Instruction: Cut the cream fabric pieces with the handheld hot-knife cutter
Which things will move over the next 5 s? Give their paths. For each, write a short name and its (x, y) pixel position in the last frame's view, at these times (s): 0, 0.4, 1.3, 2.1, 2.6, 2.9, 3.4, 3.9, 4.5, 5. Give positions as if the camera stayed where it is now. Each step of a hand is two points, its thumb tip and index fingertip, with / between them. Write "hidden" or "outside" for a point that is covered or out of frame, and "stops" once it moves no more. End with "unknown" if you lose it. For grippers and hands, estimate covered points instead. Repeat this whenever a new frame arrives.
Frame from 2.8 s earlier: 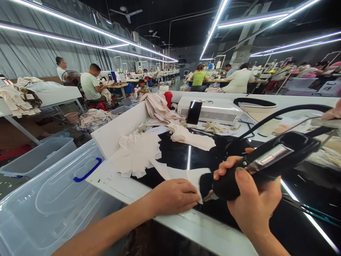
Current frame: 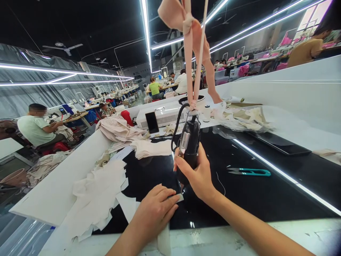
black handheld hot-knife cutter: (189, 146) (192, 147) (195, 153) (187, 150) (193, 147) (192, 148) (190, 155) (195, 153) (195, 154) (199, 159)
cream fabric piece: (152, 214) (152, 214) (154, 214) (158, 219) (158, 218) (158, 218) (155, 219) (154, 217) (154, 216) (162, 219)
left hand: (176, 204)/(181, 198) (175, 204)/(181, 199) (169, 213)/(175, 207) (175, 213)/(178, 207) (175, 213)/(178, 207) (175, 213)/(178, 207) (172, 212)/(178, 207) (171, 212)/(177, 206) (171, 212)/(177, 206) (170, 213)/(174, 204)
right hand: (174, 156)/(182, 153) (176, 156)/(184, 153) (178, 161)/(188, 157) (170, 158)/(180, 156) (176, 156)/(184, 143) (176, 156)/(183, 146) (174, 164)/(181, 153) (178, 161)/(186, 157) (178, 162)/(186, 159) unknown

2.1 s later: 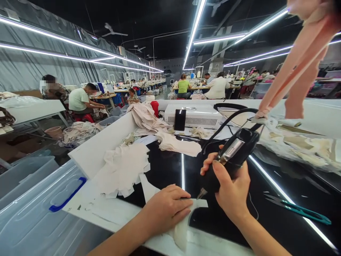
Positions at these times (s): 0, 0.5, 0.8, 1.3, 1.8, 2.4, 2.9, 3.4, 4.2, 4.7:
black handheld hot-knife cutter: (233, 156) (242, 155) (241, 156) (238, 162) (245, 162) (244, 163) (248, 169) (252, 177) stops
cream fabric piece: (172, 208) (173, 208) (173, 207) (171, 207) (170, 205) (170, 204) (174, 210) (176, 204) (169, 196) (167, 197)
left hand: (191, 210)/(194, 206) (192, 210)/(195, 207) (192, 210)/(195, 207) (191, 208)/(195, 206) (189, 208)/(194, 205) (189, 208)/(195, 205) (184, 208)/(190, 202) (178, 199)/(186, 200) (175, 197)/(182, 202) (188, 228)/(192, 205)
right hand: (209, 158)/(218, 159) (218, 158)/(228, 148) (217, 158)/(225, 151) (215, 165)/(223, 157) (220, 163)/(229, 162) (220, 164)/(228, 164) unknown

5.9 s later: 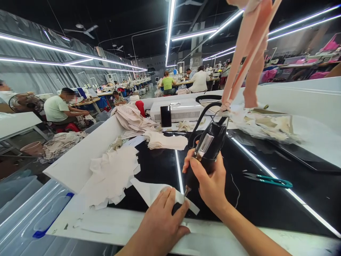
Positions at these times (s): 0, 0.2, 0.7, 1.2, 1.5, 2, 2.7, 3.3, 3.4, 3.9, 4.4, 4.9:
black handheld hot-knife cutter: (207, 150) (207, 148) (202, 149) (204, 153) (204, 152) (199, 148) (195, 148) (206, 146) (210, 146) (222, 153) (228, 163) (226, 164)
cream fabric piece: (161, 195) (161, 195) (161, 195) (163, 197) (163, 196) (163, 197) (163, 197) (167, 203) (169, 201) (169, 207) (169, 201) (168, 200)
left hand: (190, 234)/(187, 201) (190, 234)/(188, 202) (188, 231)/(187, 204) (183, 230)/(183, 205) (182, 234)/(182, 206) (183, 235)/(182, 206) (187, 237)/(183, 207) (164, 202)/(167, 201) (164, 201)/(166, 199) (163, 198)/(166, 202) (187, 214)/(194, 216) (180, 211)/(189, 211)
right hand: (188, 157)/(194, 156) (187, 154)/(194, 153) (183, 155)/(191, 151) (183, 160)/(193, 160) (183, 159)/(193, 159) (179, 155)/(187, 156) (177, 154)/(185, 154) (187, 151)/(196, 143) (190, 152)/(199, 143) (200, 158)/(207, 146) (202, 169)/(210, 156) (201, 171)/(209, 157)

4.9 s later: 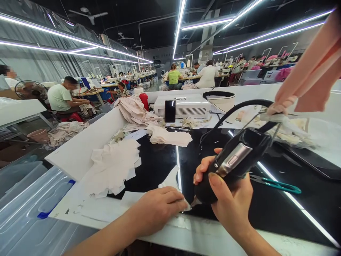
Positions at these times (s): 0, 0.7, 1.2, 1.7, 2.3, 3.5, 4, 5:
black handheld hot-knife cutter: (234, 164) (229, 156) (232, 156) (220, 150) (212, 147) (207, 147) (208, 148) (202, 141)
left hand: (179, 206)/(188, 207) (175, 199)/(186, 199) (174, 201)/(188, 201) (169, 200)/(187, 200) (166, 199)/(187, 199) (168, 202)/(183, 199) (169, 199)/(176, 193) (169, 199)/(177, 192)
right hand: (206, 170)/(215, 156) (204, 161)/(214, 149) (204, 161)/(215, 148) (196, 154)/(207, 148) (190, 151)/(199, 151) (186, 153)/(194, 153) (185, 155)/(195, 156) (182, 147)/(191, 148)

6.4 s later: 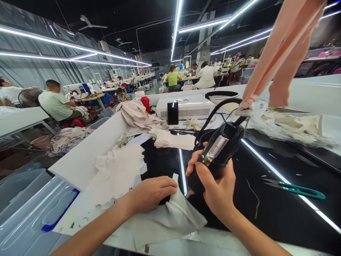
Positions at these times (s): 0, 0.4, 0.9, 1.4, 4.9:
black handheld hot-knife cutter: (218, 154) (218, 154) (216, 148) (210, 145) hidden
cream fabric piece: (169, 217) (170, 217) (170, 218) (170, 218) (153, 215)
left hand: (165, 190)/(178, 194) (165, 194)/(182, 198) (167, 197)/(183, 198) (170, 199)/(184, 199) (149, 196)/(147, 195)
right hand: (192, 161)/(204, 158) (193, 161)/(204, 158) (192, 156)/(202, 154) (187, 152)/(197, 153) (155, 207)/(160, 214)

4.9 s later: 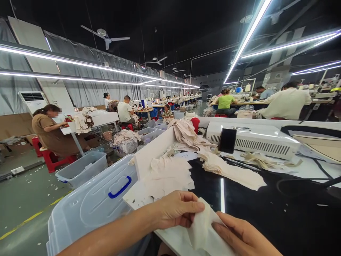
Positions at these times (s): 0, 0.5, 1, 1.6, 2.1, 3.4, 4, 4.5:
cream fabric piece: (205, 231) (216, 200) (235, 156) (228, 168) (227, 167) (234, 169) (229, 168) (229, 168)
left hand: (210, 208)/(198, 209) (209, 180)/(192, 180) (220, 143)/(215, 145) (211, 163)/(211, 165) (214, 153)/(213, 159) (222, 163)/(218, 153) (176, 166)/(174, 162) (179, 172)/(177, 170)
right hand: (208, 225)/(209, 238) (233, 207)/(230, 218) unknown

